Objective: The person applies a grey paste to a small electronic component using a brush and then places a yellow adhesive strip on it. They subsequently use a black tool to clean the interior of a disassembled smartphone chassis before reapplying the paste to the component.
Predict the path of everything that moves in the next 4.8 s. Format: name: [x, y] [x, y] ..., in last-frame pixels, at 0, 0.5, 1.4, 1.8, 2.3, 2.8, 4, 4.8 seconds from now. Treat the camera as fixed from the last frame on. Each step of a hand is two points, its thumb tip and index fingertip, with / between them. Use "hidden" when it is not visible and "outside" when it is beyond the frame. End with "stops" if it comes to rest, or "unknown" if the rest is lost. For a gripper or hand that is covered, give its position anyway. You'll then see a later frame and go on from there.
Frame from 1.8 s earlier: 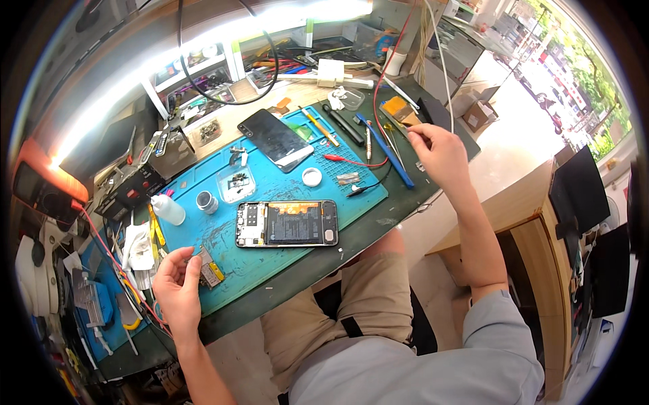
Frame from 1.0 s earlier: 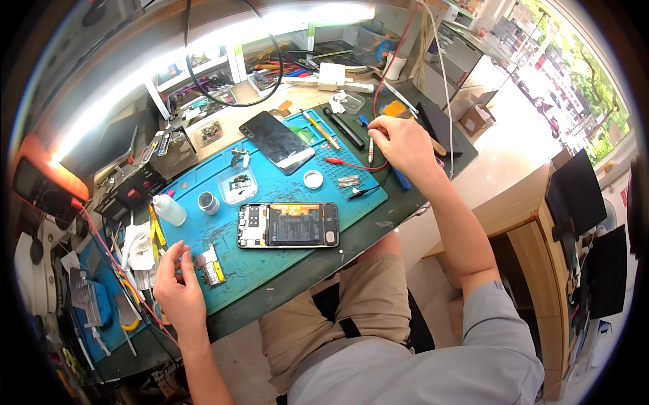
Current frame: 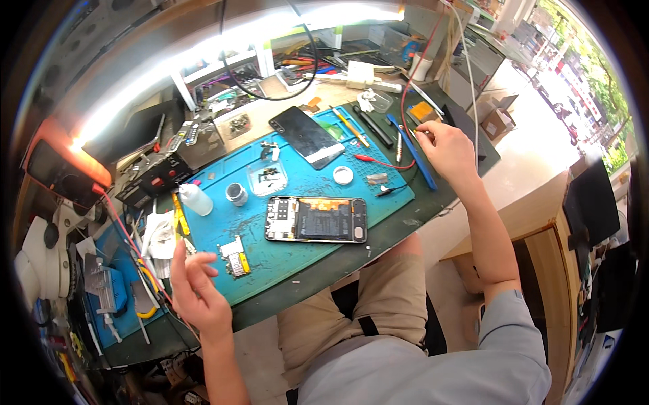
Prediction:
black-handled scraper knife: hidden hidden [369, 102] [372, 222] [348, 220] stops
left hand: [194, 262]/[191, 243] [230, 275]/[214, 257] [285, 263]/[282, 235] [292, 258]/[290, 225] [291, 263]/[286, 233] [289, 265]/[285, 237] [290, 266]/[286, 238] [285, 261]/[282, 239]
right hand: [419, 136]/[419, 127] [250, 92]/[250, 80] [348, 127]/[342, 126] [344, 226]/[336, 215] [334, 228]/[318, 220] stops

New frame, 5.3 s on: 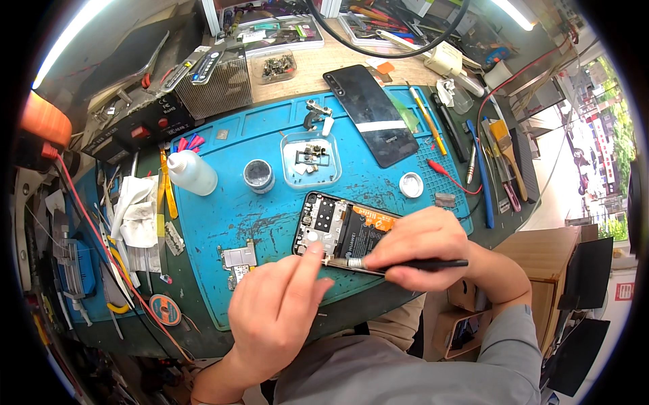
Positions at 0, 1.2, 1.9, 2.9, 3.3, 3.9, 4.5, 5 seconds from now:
black-handled scraper knife: [404, 264] [384, 265] [379, 263] [392, 279] [390, 255] [397, 278] [480, 204] [468, 184]
left hand: [315, 280]/[318, 255] [281, 277]/[294, 257] [290, 281]/[296, 252] [303, 287]/[306, 252] [299, 284]/[302, 260] [304, 289]/[309, 263] [257, 362]/[245, 368] [345, 342]/[345, 341]
right hand: [387, 273]/[369, 261] [368, 267]/[356, 252] [363, 265]/[350, 249] [376, 286]/[364, 273] [371, 263]/[361, 245] [379, 287]/[368, 272] [469, 203]/[473, 181] [443, 280]/[461, 252]

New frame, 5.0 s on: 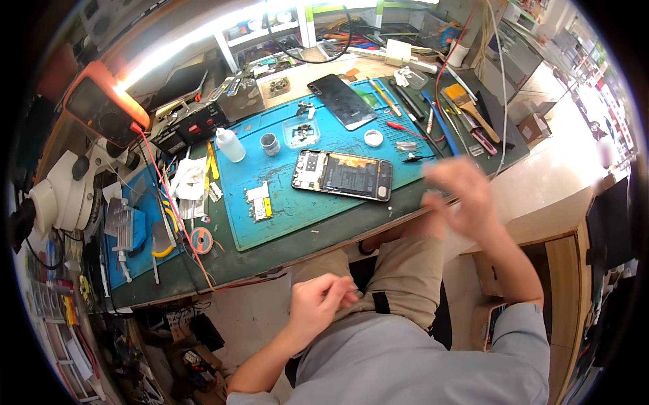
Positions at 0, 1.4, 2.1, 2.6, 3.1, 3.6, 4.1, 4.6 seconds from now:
small phone circuit board with yellow strip: [259, 202] [262, 206] [268, 179] [288, 196] [304, 207] [309, 223] [299, 221] [288, 226]
yellow-handled craft knife: [384, 97] [384, 97] [384, 84] [391, 167] [340, 215] [345, 207] [347, 226] [349, 233]
left hand: [350, 281]/[352, 284] [259, 225]/[252, 180] [256, 176]/[257, 168] [277, 204]/[276, 177] [293, 215]/[291, 200] [301, 222]/[301, 198] [302, 229]/[297, 204] [292, 243]/[291, 207]
right hand: [424, 209]/[428, 178] [448, 263]/[438, 257] [388, 90]/[387, 81] [380, 171]/[371, 149] [315, 215]/[326, 198] [320, 208]/[330, 187] [328, 229]/[329, 208] [330, 242]/[331, 216]

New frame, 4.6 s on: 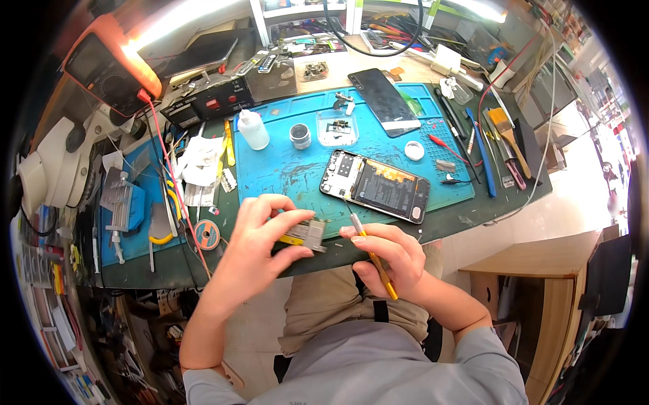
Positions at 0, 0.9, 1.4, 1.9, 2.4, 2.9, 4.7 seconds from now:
small phone circuit board with yellow strip: [302, 234] [301, 226] [302, 226] [303, 226] [302, 226] [303, 226] [293, 220]
yellow-handled craft knife: [374, 257] [364, 265] [362, 263] [356, 265] [353, 267] [356, 270] [415, 198]
left hand: [304, 253]/[309, 215] [304, 253]/[281, 206] [308, 254]/[280, 202] [307, 253]/[281, 205] [309, 253]/[281, 207] [310, 252]/[282, 210] [312, 245]/[270, 203]
right hand: [349, 260]/[357, 236] [352, 269]/[349, 250] [352, 269]/[347, 251] [350, 266]/[339, 253] [353, 264]/[338, 257] [360, 272]/[340, 258] [415, 200]/[399, 188]

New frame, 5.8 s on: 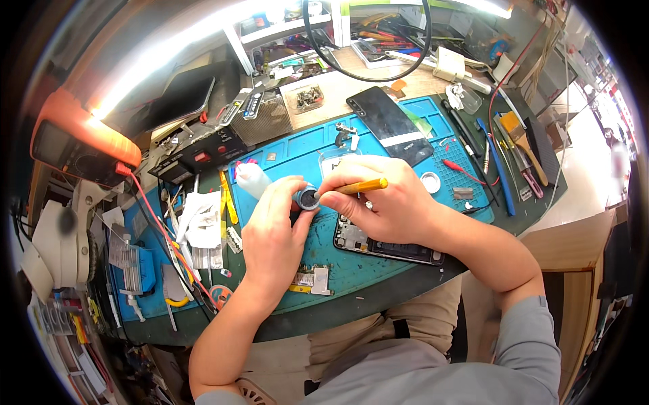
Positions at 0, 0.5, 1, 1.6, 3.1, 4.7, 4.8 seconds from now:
yellow-handled craft knife: [352, 188] [345, 193] [344, 196] [365, 158] [389, 266] [387, 300] [389, 300]
left hand: [311, 209]/[303, 186] [307, 212]/[300, 190] [305, 212]/[297, 190] [313, 210]/[292, 186] [307, 301]/[302, 277] stops
right hand: [322, 203]/[332, 194] [320, 204]/[329, 195] [318, 208]/[321, 197] [335, 165]/[331, 169] [372, 269]/[364, 267] [375, 298]/[362, 297] [375, 298]/[363, 296]

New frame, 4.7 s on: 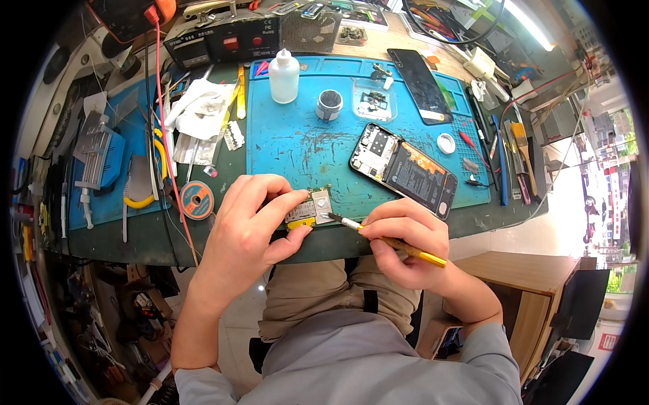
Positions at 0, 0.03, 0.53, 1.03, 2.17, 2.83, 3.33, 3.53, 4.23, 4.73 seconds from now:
yellow-handled craft knife: [392, 241] [394, 241] [388, 246] [386, 246] [392, 244] [386, 248] [388, 249] [393, 247] [398, 235] [411, 218]
right hand: [376, 239]/[368, 230] [376, 239]/[369, 230] [367, 244]/[361, 232] [365, 244]/[361, 230] [373, 242]/[368, 230] [366, 247]/[361, 233] [372, 247]/[364, 234] [374, 244]/[368, 232] [378, 235]/[376, 220] [401, 217]/[388, 204]

